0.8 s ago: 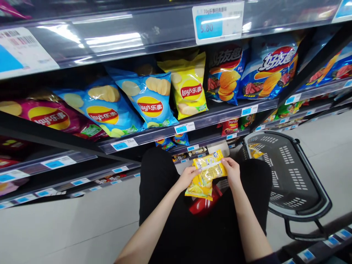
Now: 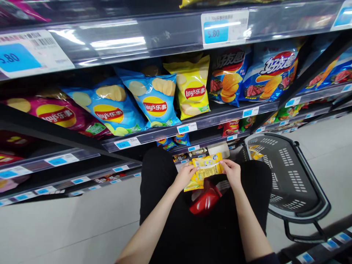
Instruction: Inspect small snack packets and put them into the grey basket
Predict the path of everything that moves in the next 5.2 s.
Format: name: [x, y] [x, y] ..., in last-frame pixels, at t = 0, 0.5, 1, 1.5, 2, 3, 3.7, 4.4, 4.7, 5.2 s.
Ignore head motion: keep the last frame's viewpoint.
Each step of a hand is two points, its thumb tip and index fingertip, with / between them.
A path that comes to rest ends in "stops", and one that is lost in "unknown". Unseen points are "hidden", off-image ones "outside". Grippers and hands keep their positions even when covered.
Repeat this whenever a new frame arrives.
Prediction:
small yellow snack packet: [194, 183] [194, 178] [197, 186] [197, 182] [197, 182] [199, 193] stops
left hand: [199, 167]/[197, 175] [196, 169]/[196, 171] [199, 166]/[201, 172] [199, 165]/[196, 174] [199, 165]/[195, 175] [208, 181]/[208, 181] [208, 180]/[208, 180] stops

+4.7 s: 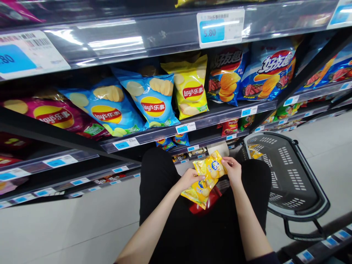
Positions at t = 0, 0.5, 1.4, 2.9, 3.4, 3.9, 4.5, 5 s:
right hand: [222, 160]/[222, 159] [221, 160]/[222, 159] [221, 160]/[221, 159] [220, 161]/[219, 160] [219, 161]/[219, 161] [219, 161]/[220, 165] stops

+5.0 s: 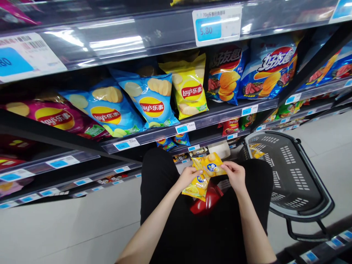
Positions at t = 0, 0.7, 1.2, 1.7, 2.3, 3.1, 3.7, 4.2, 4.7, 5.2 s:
small yellow snack packet: [209, 166] [289, 164] [275, 185] [262, 184] [268, 149] hidden hidden hidden hidden hidden
small yellow snack packet: [196, 185] [197, 176] [200, 171] [200, 168] [201, 166] [201, 169] [193, 170] [196, 166] [199, 170] [199, 170]
left hand: [204, 172]/[201, 178] [200, 168]/[201, 164] [205, 166]/[194, 149] [206, 166]/[192, 149] [208, 160]/[192, 152] [201, 161]/[191, 153] [187, 167]/[186, 155] [193, 169]/[193, 161] [199, 171]/[196, 170] [198, 170]/[195, 171]
right hand: [221, 164]/[220, 166] [299, 174]/[301, 176] [279, 182]/[282, 186] [264, 183]/[266, 183] [275, 150]/[273, 152] [263, 145]/[258, 146] [200, 176]/[193, 170] [204, 169]/[206, 161] [204, 173]/[209, 172] [207, 172]/[205, 172]

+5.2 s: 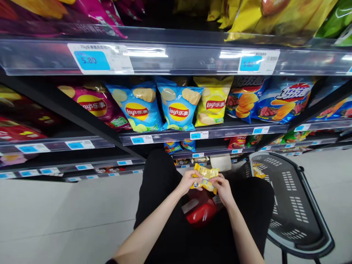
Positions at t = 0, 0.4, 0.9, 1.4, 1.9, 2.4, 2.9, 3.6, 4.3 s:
small yellow snack packet: [205, 178] [204, 177] [205, 175] [207, 174] [209, 178] [206, 185] [206, 193] [210, 176] [210, 172]
left hand: [204, 178]/[201, 179] [206, 180]/[199, 179] [198, 172]/[199, 169] [199, 172]/[199, 172] [202, 180]/[199, 178] [201, 173]/[201, 171] [206, 178]/[203, 174] [201, 172]/[200, 173] [198, 168]/[200, 172]
right hand: [211, 181]/[210, 181] [212, 177]/[215, 185] [211, 179]/[214, 179] [216, 176]/[217, 178] [220, 178]/[220, 180] [213, 196]/[210, 188] [209, 180]/[210, 178] [219, 175]/[220, 178] [223, 174]/[219, 175]

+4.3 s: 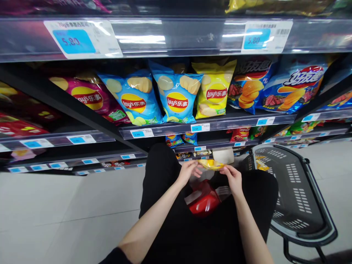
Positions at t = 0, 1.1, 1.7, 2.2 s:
left hand: [200, 161]/[202, 165] [200, 165]/[201, 166] [204, 169]/[201, 164] [204, 167]/[200, 168]

